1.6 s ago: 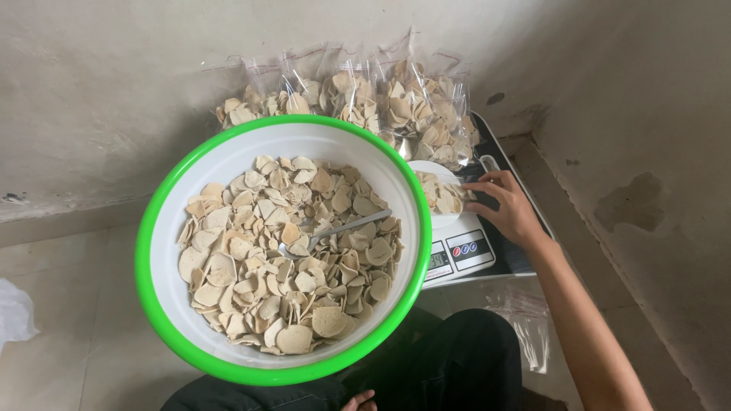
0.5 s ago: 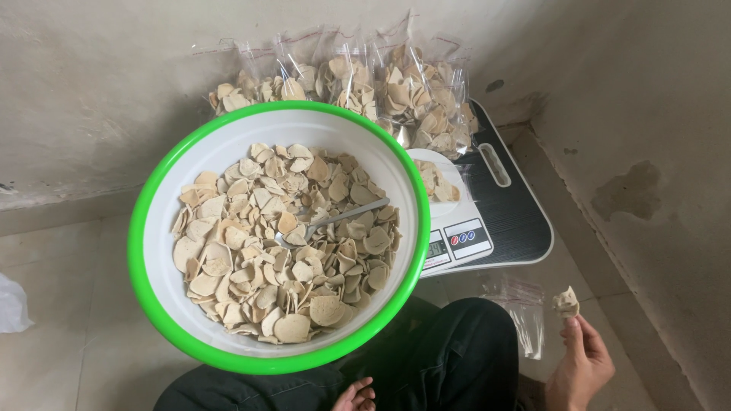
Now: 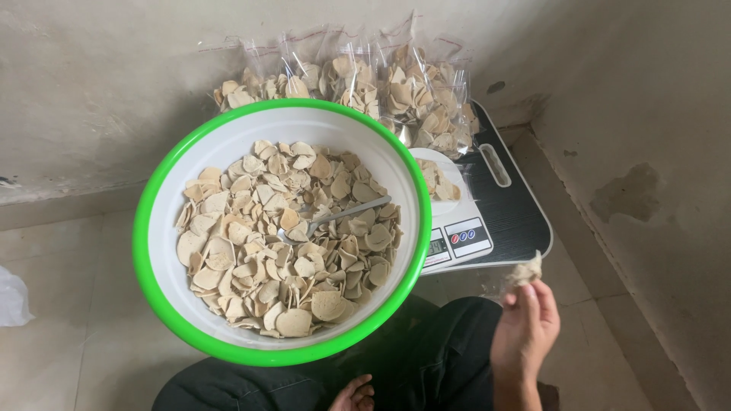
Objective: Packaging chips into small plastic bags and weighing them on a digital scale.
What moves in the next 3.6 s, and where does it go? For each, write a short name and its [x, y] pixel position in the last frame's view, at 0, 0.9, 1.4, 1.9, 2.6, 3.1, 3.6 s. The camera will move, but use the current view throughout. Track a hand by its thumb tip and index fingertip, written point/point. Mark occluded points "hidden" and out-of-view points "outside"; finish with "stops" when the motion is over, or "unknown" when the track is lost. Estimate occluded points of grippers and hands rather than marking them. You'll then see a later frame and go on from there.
beige chip: [444, 191] [445, 189] [465, 185] [503, 201] [482, 209] hidden hidden
right hand: [526, 288]/[527, 276] [459, 184]/[461, 189] [472, 186]/[475, 191] [513, 206]/[507, 209] [494, 216]/[489, 214] [371, 230]/[367, 201] [469, 181]/[471, 220]

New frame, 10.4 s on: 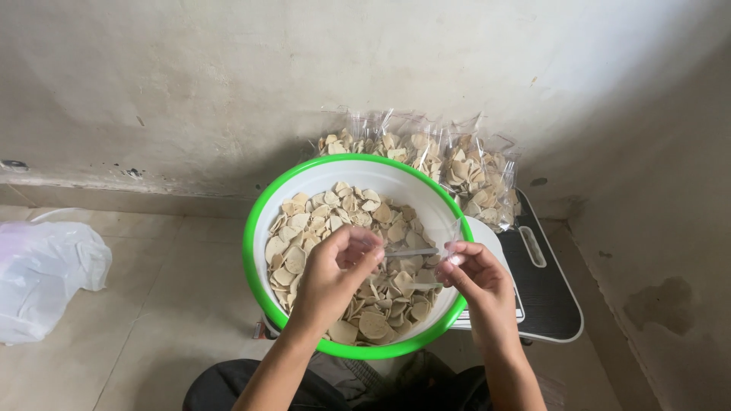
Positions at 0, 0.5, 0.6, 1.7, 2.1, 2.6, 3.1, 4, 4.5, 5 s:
small clear plastic bag: [413, 263] [411, 266] [405, 263] [403, 238] [407, 234] [391, 229] [387, 227] [384, 224] [367, 230] [371, 225]
left hand: [380, 257]/[381, 247] [385, 232]/[386, 228] [383, 229]/[384, 224] [385, 228]/[387, 226] [387, 222]/[386, 214] [394, 204]/[366, 194] [381, 193]/[357, 195] [366, 249]/[401, 200] [342, 243]/[358, 206] [341, 245]/[356, 205]
right hand: [447, 268]/[448, 249] [432, 263]/[423, 244] [431, 269]/[419, 246] [417, 239]/[438, 250] [414, 237]/[412, 241] [383, 239]/[377, 234] [363, 255]/[364, 213] [423, 220]/[367, 214] [420, 218]/[414, 211] [395, 264]/[404, 254]

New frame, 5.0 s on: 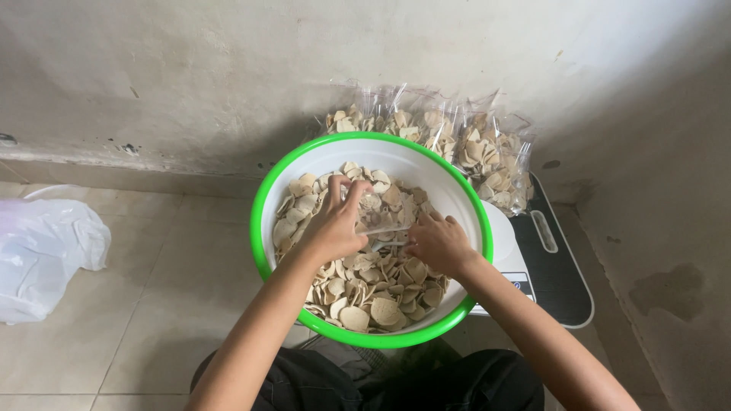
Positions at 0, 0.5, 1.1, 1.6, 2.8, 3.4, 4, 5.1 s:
metal spoon: [395, 242] [390, 242] [393, 258] [395, 265] [400, 186] [447, 246] [424, 267] [470, 160]
small clear plastic bag: [384, 212] [383, 212] [381, 215] [378, 209] [373, 208] [380, 202] [379, 206] [370, 198]
right hand: [407, 252]/[415, 241] [406, 244]/[400, 242] [408, 253]/[399, 254] [415, 258]/[403, 263] [416, 183]/[413, 185] [466, 242]/[456, 241] [442, 263]/[434, 261] [506, 163]/[503, 162]

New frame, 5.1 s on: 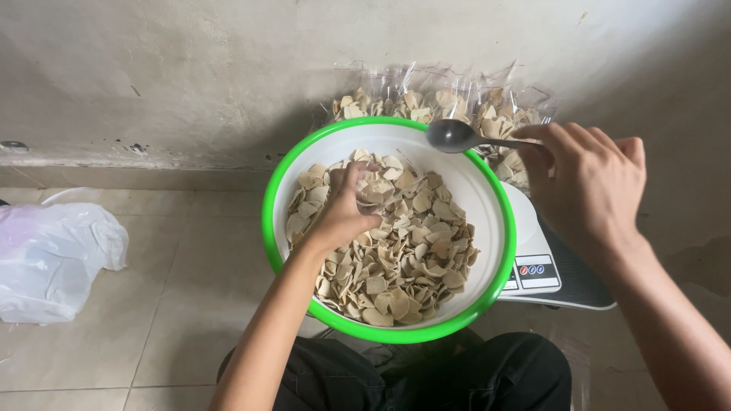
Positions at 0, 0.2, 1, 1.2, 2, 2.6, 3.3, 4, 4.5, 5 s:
metal spoon: [484, 140] [479, 216] [419, 208] [443, 197] stops
left hand: [372, 224]/[379, 165] [371, 219]/[375, 161] [374, 213]/[375, 161] [374, 212]/[374, 159] [374, 216]/[375, 163] [373, 214]/[372, 162] [371, 210]/[369, 159] stops
right hand: [523, 141]/[520, 141] [518, 209]/[510, 210] [454, 207]/[453, 206] [463, 199]/[468, 201] [463, 206]/[463, 203] stops

